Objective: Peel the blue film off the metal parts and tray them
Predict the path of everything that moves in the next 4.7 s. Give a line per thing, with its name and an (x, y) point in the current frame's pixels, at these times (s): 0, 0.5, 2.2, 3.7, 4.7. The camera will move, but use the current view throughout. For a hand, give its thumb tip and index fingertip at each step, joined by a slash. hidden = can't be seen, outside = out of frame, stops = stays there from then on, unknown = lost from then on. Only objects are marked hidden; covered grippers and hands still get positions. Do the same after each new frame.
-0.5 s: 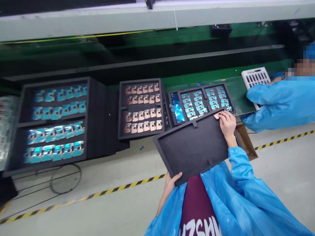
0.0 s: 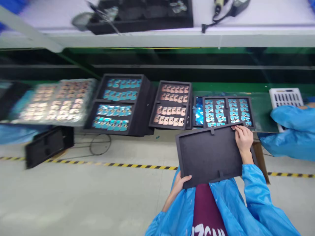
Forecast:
large black foam tray: (213, 156) (209, 160) hidden (168, 105) (168, 105)
copper metal part: (234, 128) (222, 125) (161, 86) stops
copper metal part: hidden hidden (220, 121) (211, 116) (204, 132)
blue film piece: hidden hidden hidden (211, 116) (204, 133)
left hand: (191, 176)/(188, 169) (191, 189)/(187, 182) unknown
right hand: (237, 130)/(234, 128) (224, 130)/(221, 127) (223, 124)/(221, 119) (211, 116)/(213, 116) (206, 132)/(203, 130)

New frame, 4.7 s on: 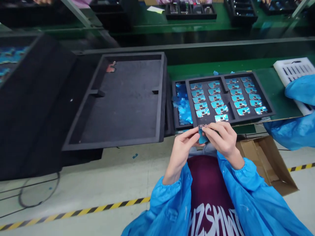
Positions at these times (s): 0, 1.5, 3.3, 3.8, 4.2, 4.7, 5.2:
black divided tray of blue parts: (228, 98) (228, 98) (219, 104) (234, 100) (239, 100) (245, 92) (258, 97)
copper metal part: (202, 134) (143, 129) (122, 67) stops
blue film piece: (202, 136) (182, 105) hidden hidden hidden hidden hidden
left hand: (200, 135)/(199, 128) (134, 130)/(130, 123) (192, 127)/(186, 110) (206, 110)/(200, 100) (207, 110)/(205, 100) (214, 77)/(219, 69) (230, 69)/(233, 65)
right hand: (204, 133)/(200, 130) (185, 105)/(182, 107) (264, 104)/(262, 104) (280, 108)/(272, 108) (280, 110)/(275, 110) (276, 126)/(273, 124) (272, 128)/(282, 127)

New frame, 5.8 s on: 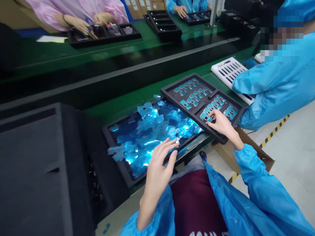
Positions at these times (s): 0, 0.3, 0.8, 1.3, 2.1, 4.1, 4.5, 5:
copper metal part: (209, 118) (183, 147) (159, 164) (158, 162) (134, 176) outside stops
copper metal part: hidden hidden hidden hidden hidden (212, 112) (183, 148) (177, 154)
blue film piece: (209, 118) (183, 147) (159, 164) (158, 162) (161, 170) hidden hidden hidden
blue film piece: hidden hidden hidden hidden hidden (212, 114) (175, 159) (170, 166)
left hand: (176, 151)/(180, 147) (174, 159)/(171, 146) (159, 168)/(161, 163) (156, 167)/(158, 157) (130, 180)/(133, 171) unknown
right hand: (208, 123)/(209, 118) (189, 146)/(182, 143) (162, 159)/(163, 162) (162, 156)/(154, 157) (170, 161)/(167, 162) (214, 117)/(211, 111) (175, 164)/(170, 156) (170, 152)/(168, 154)

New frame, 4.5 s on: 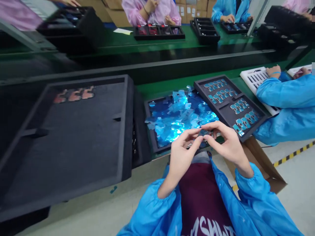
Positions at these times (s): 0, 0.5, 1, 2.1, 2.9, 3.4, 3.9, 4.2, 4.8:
copper metal part: (204, 134) (197, 139) (194, 138) (133, 134) (107, 96) (105, 94) (102, 90) stops
copper metal part: hidden hidden hidden hidden hidden (235, 107) (237, 108) (197, 132) (190, 137)
blue film piece: (204, 134) (196, 141) (194, 142) (201, 107) hidden hidden hidden hidden hidden
blue film piece: hidden hidden hidden hidden hidden (235, 107) (237, 108) (197, 132) (190, 137)
left hand: (203, 137)/(202, 132) (196, 137)/(193, 135) (194, 137)/(191, 132) (80, 137)/(84, 123) (105, 95)/(106, 97) unknown
right hand: (205, 136)/(202, 129) (199, 129)/(195, 131) (198, 136)/(192, 137) (202, 110)/(199, 104) (240, 121)/(239, 115) (234, 110)/(233, 105) (237, 110)/(236, 105) (197, 140)/(190, 132) (192, 135)/(190, 138)

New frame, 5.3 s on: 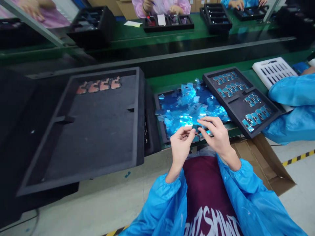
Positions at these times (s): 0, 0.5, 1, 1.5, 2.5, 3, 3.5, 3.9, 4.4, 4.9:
copper metal part: (197, 131) (197, 132) (178, 125) (120, 86) (124, 79) (124, 80) stops
copper metal part: hidden hidden hidden hidden hidden (246, 122) (252, 119) (213, 129) (205, 131) (201, 135)
blue film piece: (196, 130) (196, 134) (197, 137) (203, 100) (212, 101) hidden hidden hidden hidden hidden
blue film piece: hidden hidden hidden hidden hidden (247, 122) (253, 119) (212, 129) (204, 131) (201, 138)
left hand: (197, 129)/(194, 130) (195, 132)/(194, 126) (179, 125)/(176, 123) (120, 90)/(115, 85) (129, 78)/(126, 80) unknown
right hand: (200, 128)/(195, 122) (201, 132)/(194, 131) (205, 139)/(199, 139) (204, 103)/(201, 97) (214, 109)/(209, 103) (246, 125)/(245, 120) (251, 123)/(251, 119) (211, 132)/(209, 128) (203, 130)/(206, 129) (204, 126)/(201, 129)

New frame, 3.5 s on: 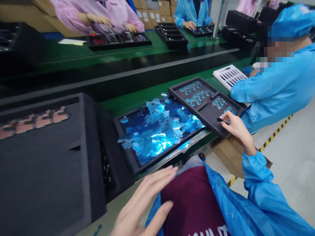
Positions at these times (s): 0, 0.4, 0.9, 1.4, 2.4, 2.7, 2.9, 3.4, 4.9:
copper metal part: (222, 120) (183, 143) (176, 146) (173, 152) (152, 144) (131, 186) (31, 154) (66, 111) (72, 112)
blue film piece: (222, 120) (183, 143) (176, 146) (174, 155) (175, 152) (170, 122) (168, 117) hidden hidden
right hand: (221, 124)/(221, 121) (183, 146)/(180, 143) (174, 146)/(179, 143) (175, 142)/(174, 145) (181, 147)/(174, 149) (171, 122)/(170, 122) (171, 120)/(166, 116) (170, 122)/(170, 121) (218, 122)/(218, 121)

